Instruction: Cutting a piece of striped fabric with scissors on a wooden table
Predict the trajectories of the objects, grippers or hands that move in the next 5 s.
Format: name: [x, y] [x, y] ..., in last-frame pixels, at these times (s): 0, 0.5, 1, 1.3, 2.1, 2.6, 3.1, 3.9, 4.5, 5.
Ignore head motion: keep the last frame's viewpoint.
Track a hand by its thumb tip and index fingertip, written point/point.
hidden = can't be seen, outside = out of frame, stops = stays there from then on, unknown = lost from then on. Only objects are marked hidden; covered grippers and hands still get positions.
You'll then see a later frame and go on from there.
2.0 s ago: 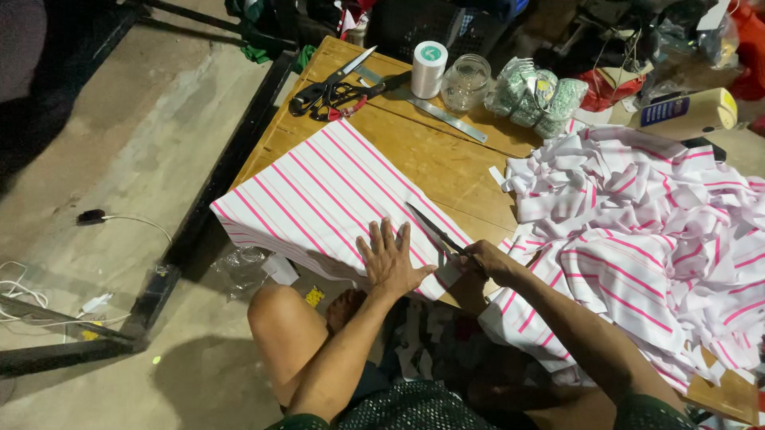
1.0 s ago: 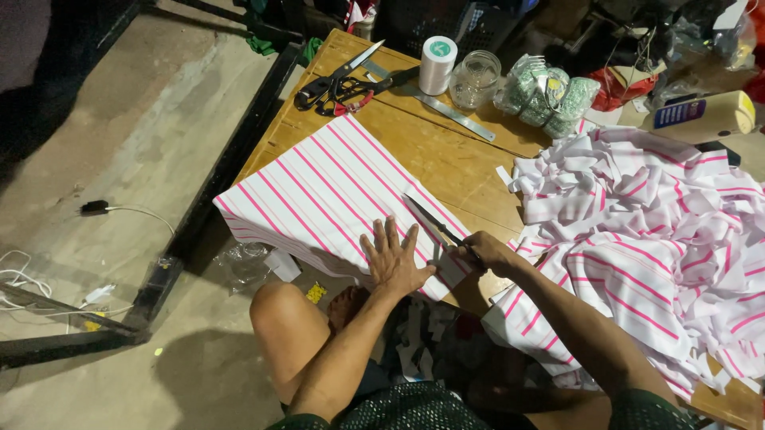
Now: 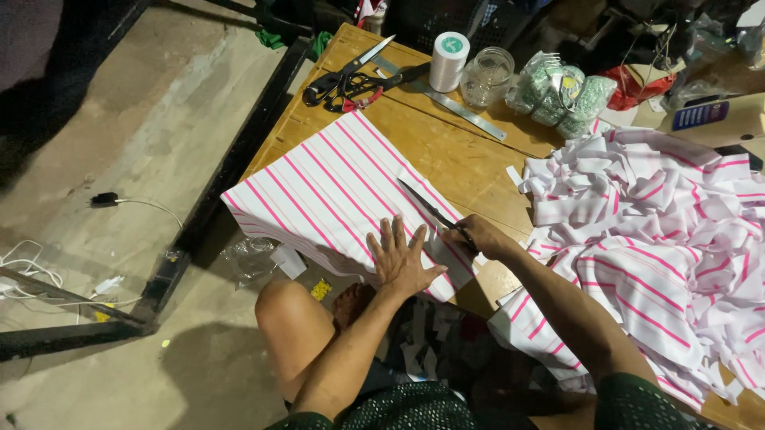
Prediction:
black-handled tailor scissors: [439, 216] [431, 207] [422, 199] [420, 203] [457, 259] [462, 265] [460, 264] [453, 264] [449, 259] [442, 248]
pink-striped white fabric piece: [347, 197] [346, 198] [346, 199] [347, 202] [396, 238] stops
left hand: [445, 271]/[423, 228] [446, 270]/[422, 235] [444, 270]/[422, 232] [438, 274]/[420, 242] [387, 241]/[377, 206] [386, 258]/[392, 200] [383, 261]/[400, 206] stops
right hand: [447, 237]/[458, 245] [436, 236]/[449, 238] [424, 217]/[438, 225] [434, 213]/[428, 221] [467, 282]/[467, 290] [461, 293]/[476, 305] [457, 292]/[474, 303] [453, 291]/[466, 304] [447, 281]/[462, 296] [444, 270]/[456, 282]

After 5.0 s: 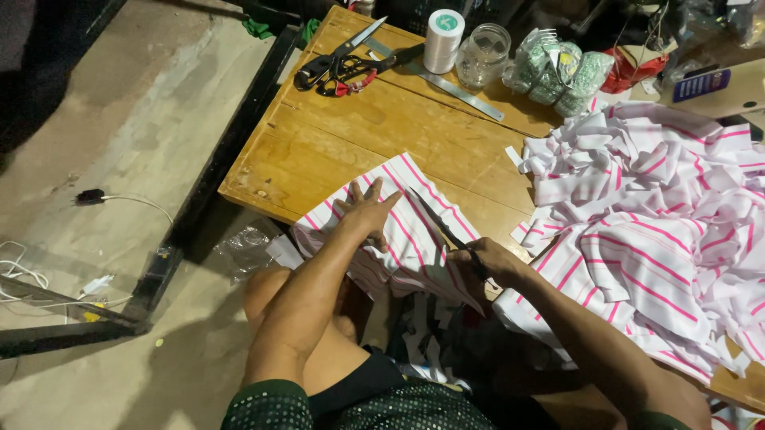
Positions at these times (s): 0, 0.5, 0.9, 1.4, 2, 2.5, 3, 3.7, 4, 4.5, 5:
black-handled tailor scissors: [447, 233] [445, 231] [438, 224] [432, 216] [427, 209] [422, 202] [417, 195] [412, 221] [411, 223] [399, 203] [396, 205]
pink-striped white fabric piece: [397, 227] [397, 227] [395, 226] [394, 227] [393, 229] [392, 228] [391, 228] [375, 232] [351, 215] [346, 206] [346, 206]
pink-striped fabric strip: hidden hidden hidden hidden hidden hidden [463, 232] [463, 232] [491, 225] [515, 210] [740, 157]
left hand: [383, 252]/[399, 193] [381, 250]/[398, 194] [382, 251]/[398, 194] [381, 252]/[398, 194] [379, 251]/[397, 194] [379, 251]/[396, 194] [378, 251]/[396, 194] [390, 215]/[382, 176] [416, 186]/[411, 174] [472, 204]/[472, 203] [568, 181]/[587, 162]
right hand: [449, 256]/[462, 268] [445, 252]/[459, 265] [439, 247]/[454, 259] [429, 237]/[446, 247] [421, 229]/[440, 242] [420, 219]/[437, 232] [420, 213]/[434, 221] [431, 248]/[432, 240] [423, 244]/[428, 240] [417, 228]/[423, 235] [409, 235]/[417, 242]

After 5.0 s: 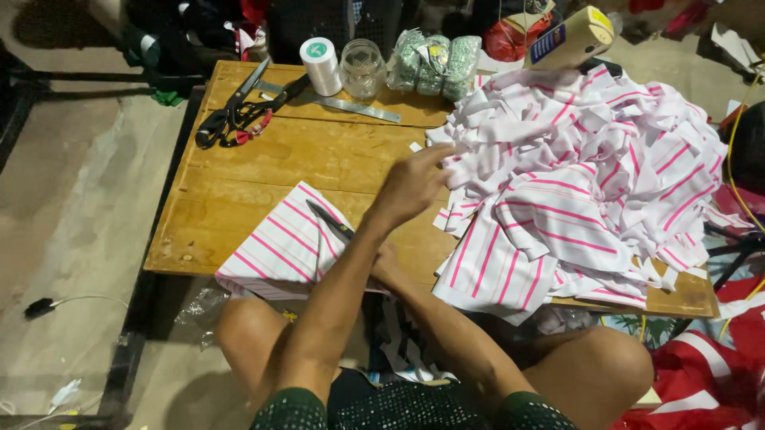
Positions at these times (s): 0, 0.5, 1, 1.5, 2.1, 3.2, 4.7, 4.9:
black-handled tailor scissors: [339, 229] [365, 207] [348, 242] [335, 206] [400, 202] [461, 274] [447, 263] [443, 260]
pink-striped white fabric piece: [287, 245] [307, 247] [308, 233] [285, 216] [293, 221] [285, 215] stops
left hand: [451, 171]/[462, 150] [329, 255]/[300, 229] [316, 213]/[290, 189] [284, 181]/[259, 160] [283, 180]/[270, 177] [400, 253]/[369, 223] [402, 264]/[368, 229] [404, 264]/[368, 229]
right hand: [360, 254]/[370, 257] [382, 232]/[386, 227] [367, 271]/[374, 261] [353, 223]/[357, 217] [420, 242]/[420, 232] [479, 298]/[500, 307] [456, 288]/[476, 295] [453, 283]/[470, 290]

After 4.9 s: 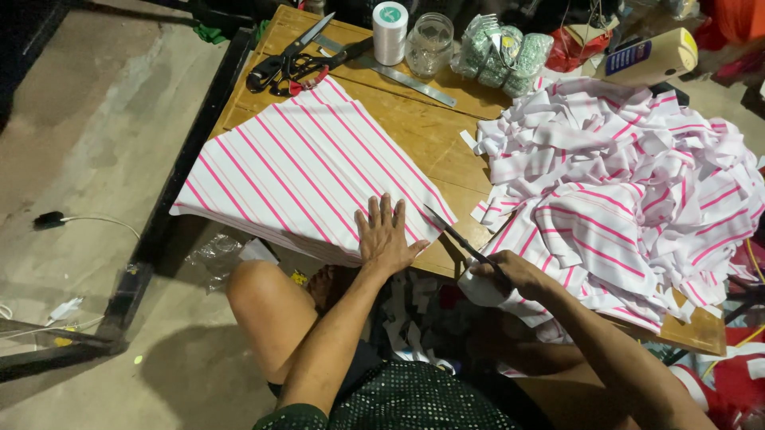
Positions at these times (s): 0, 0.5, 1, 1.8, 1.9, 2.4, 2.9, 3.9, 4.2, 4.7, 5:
black-handled tailor scissors: [466, 246] [460, 242] [455, 240] [444, 227] [440, 224] [437, 219] [431, 212] [414, 190] [412, 187] [405, 180] [401, 173]
left hand: [431, 242]/[401, 201] [429, 245]/[401, 203] [429, 246]/[400, 203] [430, 248]/[402, 203] [430, 247]/[403, 203] [422, 251]/[406, 204] [426, 250]/[407, 206] [428, 249]/[407, 216] [427, 249]/[407, 212] [427, 249]/[405, 222] [423, 250]/[407, 220]
right hand: [472, 270]/[485, 280] [463, 268]/[479, 278] [459, 261]/[472, 274] [444, 242]/[459, 258] [449, 240]/[459, 254] [437, 239]/[449, 251] [433, 233]/[445, 243] [418, 209]/[429, 218] [415, 207]/[426, 217] [407, 202]/[418, 210] [403, 192]/[413, 199]

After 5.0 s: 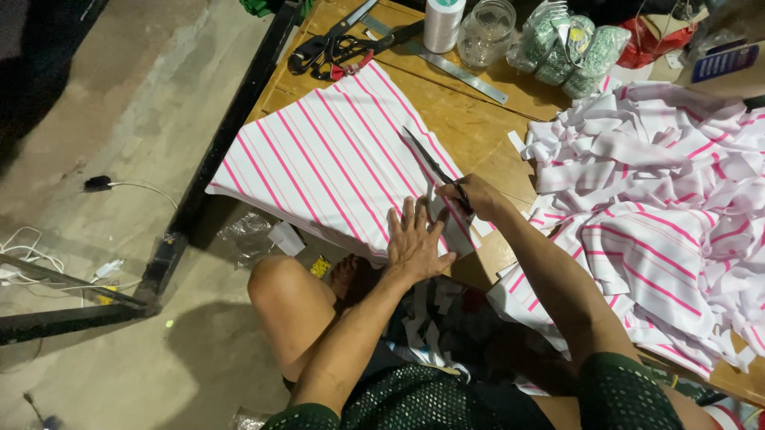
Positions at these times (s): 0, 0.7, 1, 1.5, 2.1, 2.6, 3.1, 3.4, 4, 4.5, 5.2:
black-handled tailor scissors: [440, 172] [450, 197] [463, 215] [480, 231] [480, 228] [473, 219] [472, 221] [466, 214] [458, 202] [452, 193] [446, 186]
pink-striped white fabric piece: [347, 165] [353, 179] [368, 186] [390, 201] [387, 202] stops
left hand: [455, 257]/[442, 223] [449, 257]/[441, 216] [460, 259]/[456, 237] [429, 210]/[401, 161] [419, 196]/[396, 157] [425, 209]/[398, 161] stops
right hand: [440, 193]/[450, 201] [464, 224]/[458, 228] [472, 246]/[468, 249] [480, 258]/[497, 271] [478, 247]/[496, 265] [467, 240]/[488, 254] [472, 244]/[489, 255] [459, 236]/[476, 248] [456, 226]/[473, 239] [452, 218]/[467, 229] [444, 205]/[459, 216]

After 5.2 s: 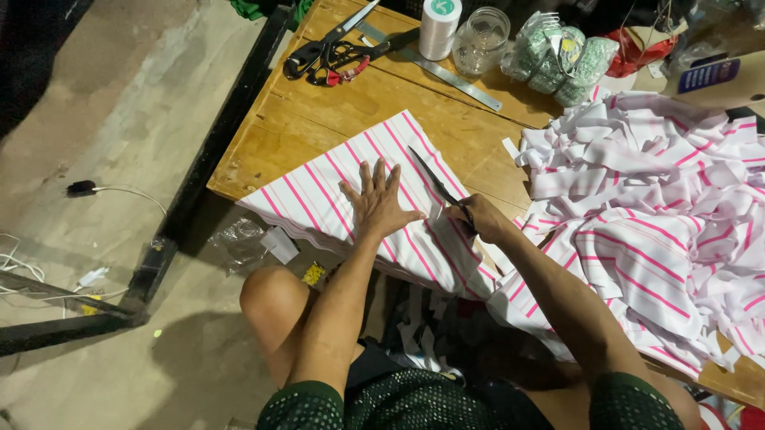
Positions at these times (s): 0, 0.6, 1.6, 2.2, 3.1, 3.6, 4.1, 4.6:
black-handled tailor scissors: [443, 191] [435, 179] [426, 163] [422, 155] [414, 205] [401, 176] [411, 189] [433, 183]
pink-striped white fabric piece: [380, 207] [379, 209] [378, 212] [377, 211] [351, 195] [352, 181] [352, 181] [365, 192]
pink-striped fabric strip: hidden hidden hidden [468, 198] [468, 198] [458, 181] [656, 165] [605, 161]
left hand: [425, 215]/[397, 167] [422, 215]/[397, 167] [423, 215]/[397, 166] [424, 214]/[398, 165] [401, 180]/[384, 151] [445, 173]/[449, 164] [647, 160]/[686, 131] [381, 196]/[354, 167]
right hand: [442, 210]/[456, 221] [436, 201]/[446, 210] [425, 178]/[435, 189] [423, 174]/[432, 184] [432, 228]/[436, 229] [429, 211]/[431, 219] [438, 207]/[442, 214] [443, 216]/[450, 214]

